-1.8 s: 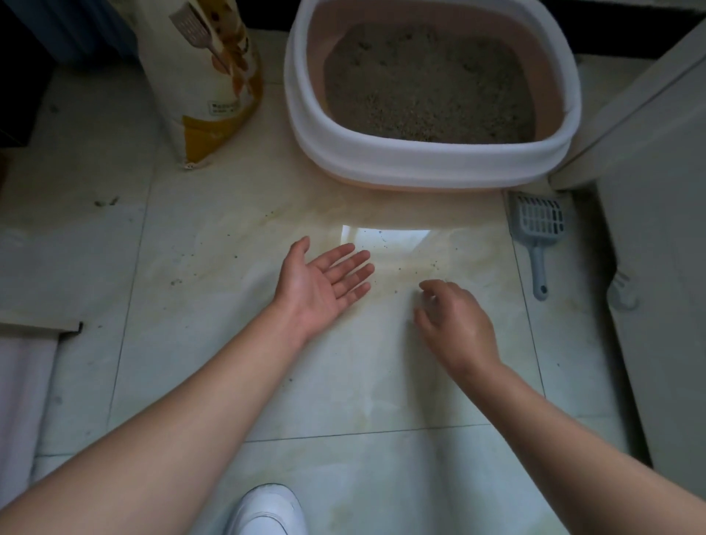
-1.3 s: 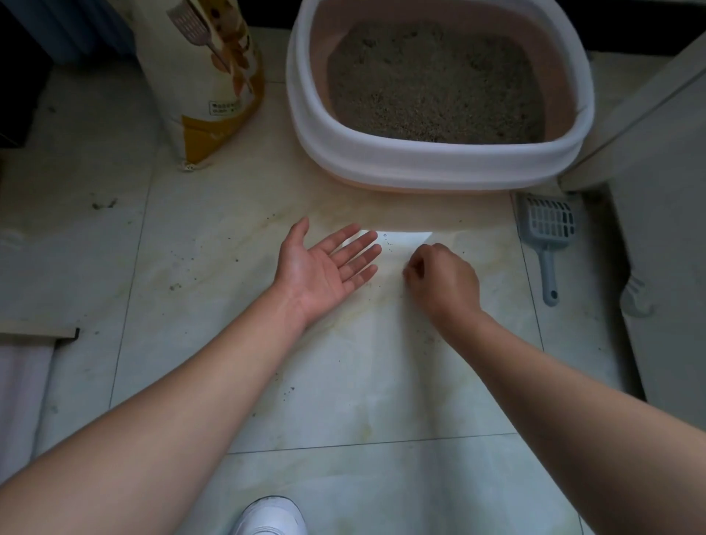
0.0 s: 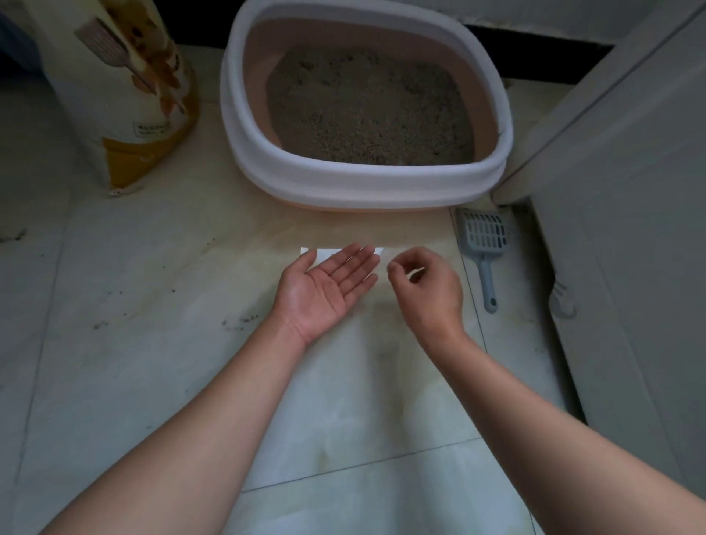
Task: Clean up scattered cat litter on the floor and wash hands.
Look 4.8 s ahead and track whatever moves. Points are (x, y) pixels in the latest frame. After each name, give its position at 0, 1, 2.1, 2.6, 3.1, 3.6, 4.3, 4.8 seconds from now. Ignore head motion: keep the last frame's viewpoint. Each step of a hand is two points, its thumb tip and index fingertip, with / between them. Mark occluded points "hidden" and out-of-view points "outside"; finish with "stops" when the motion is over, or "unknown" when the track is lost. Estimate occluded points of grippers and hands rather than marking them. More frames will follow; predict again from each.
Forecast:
left hand: (320, 251)/(361, 253) (335, 233)/(376, 243) (340, 231)/(383, 245) (336, 231)/(379, 245) (335, 231)/(380, 242) (335, 231)/(380, 242) (387, 241)/(425, 255) (448, 255)/(481, 271)
right hand: (394, 263)/(393, 266) (372, 259)/(375, 260) (407, 230)/(405, 232) (380, 244)/(380, 246) (353, 268)/(356, 269) (359, 273)/(361, 270) (409, 289)/(411, 289) (497, 349)/(499, 347)

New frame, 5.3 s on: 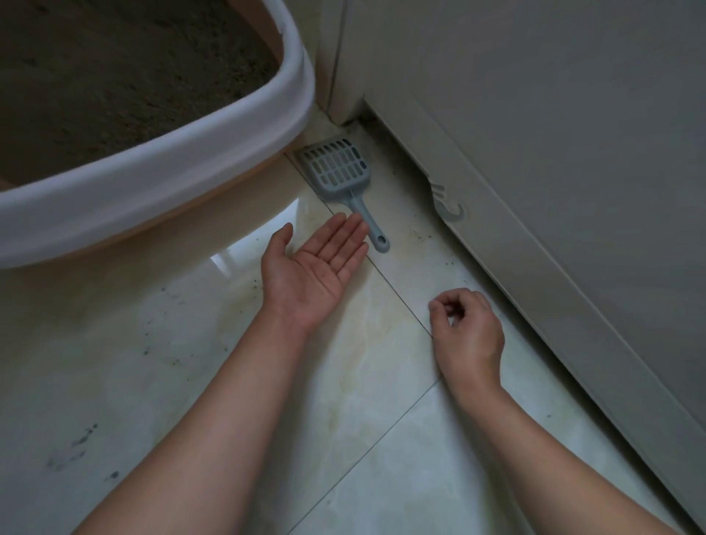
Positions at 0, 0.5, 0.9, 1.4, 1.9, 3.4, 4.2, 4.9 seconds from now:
small bunch of cat litter grains: (319, 263) (322, 264) (324, 265) (325, 261) (325, 260) (325, 262) (326, 259) (154, 304)
left hand: (303, 223)/(351, 222) (306, 226)/(355, 227) (322, 231)/(362, 225) (315, 227)/(363, 226) (315, 225)/(364, 226) (311, 227)/(363, 229) (312, 224)/(364, 229) (130, 277)/(166, 247)
right hand: (437, 304)/(435, 307) (331, 256)/(332, 260) (415, 247)/(430, 228) (408, 256)/(428, 231) (418, 289)/(444, 261) (438, 263)/(442, 271) (414, 263)/(412, 268) (264, 262)/(257, 256)

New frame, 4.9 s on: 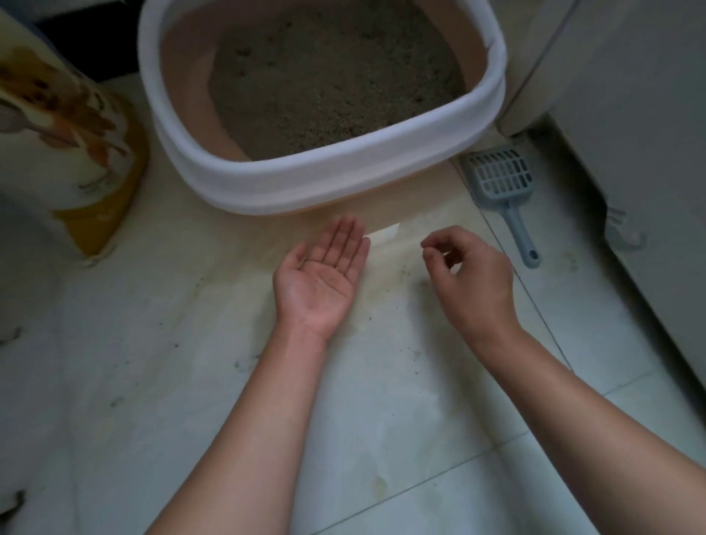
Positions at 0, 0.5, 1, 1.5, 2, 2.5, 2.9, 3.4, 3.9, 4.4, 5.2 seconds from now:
small bunch of cat litter grains: (329, 266) (312, 274) (319, 273) (321, 278) (324, 275) (308, 275) (310, 274) (309, 274) (310, 275) (312, 276) (335, 267)
left hand: (317, 240)/(349, 222) (296, 244)/(333, 230) (312, 244)/(351, 231) (314, 250)/(347, 236) (314, 245)/(350, 232) (291, 244)/(327, 229) (293, 240)/(332, 230) (296, 240)/(335, 230) (295, 241)/(334, 229) (295, 242)/(334, 231) (341, 239)/(379, 224)
right hand: (427, 251)/(423, 245) (404, 266)/(404, 269) (348, 271)/(353, 269) (444, 263)/(439, 261) (423, 278)/(420, 281) (374, 318)/(375, 315) (397, 287)/(412, 286) (393, 279)/(399, 281) (408, 266)/(406, 273) (386, 274)/(383, 277) (347, 273)/(350, 274)

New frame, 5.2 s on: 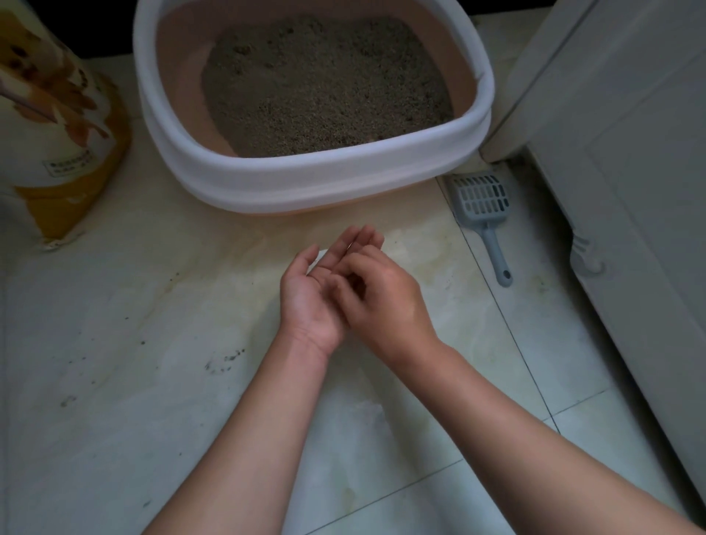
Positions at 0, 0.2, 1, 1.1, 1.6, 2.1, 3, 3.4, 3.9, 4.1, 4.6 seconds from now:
small bunch of cat litter grains: (320, 272) (326, 270) (318, 279) (314, 280) (300, 280) (314, 281) (338, 284) (320, 268) (294, 207) hidden hidden
left hand: (329, 244)/(367, 233) (314, 240)/(351, 225) (307, 247)/(345, 234) (303, 248)/(341, 235) (288, 248)/(326, 235) (301, 250)/(339, 237) (327, 255)/(364, 242) (301, 238)/(342, 216) (206, 96)/(330, 14) unknown
right hand: (333, 278)/(336, 279) (380, 262)/(371, 258) (385, 330)/(392, 333) (386, 321)/(387, 322) (392, 353)/(396, 353) (391, 380)/(393, 380) (388, 263)/(376, 252) (421, 228)/(374, 219) (696, 132)/(502, 11) unknown

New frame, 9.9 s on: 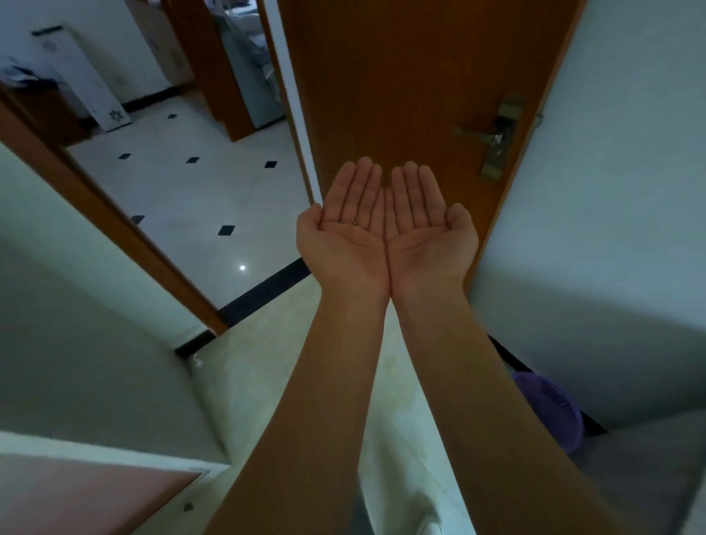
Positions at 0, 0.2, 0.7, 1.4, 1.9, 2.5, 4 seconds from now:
small bunch of cat litter grains: (354, 225) (381, 172) (458, 131) (613, 122) (622, 138) (584, 217) (546, 387)
left hand: (322, 204)/(360, 168) (357, 153)/(395, 124) (439, 109)/(488, 83) (596, 88)/(676, 63) (618, 115)/(674, 107) (586, 199)/(622, 206) (552, 376)/(568, 391)
right hand: (449, 205)/(410, 170) (470, 163)/(438, 129) (548, 137)/(530, 93) outside (704, 163)/outside (630, 252)/(640, 226) (560, 419)/(569, 406)

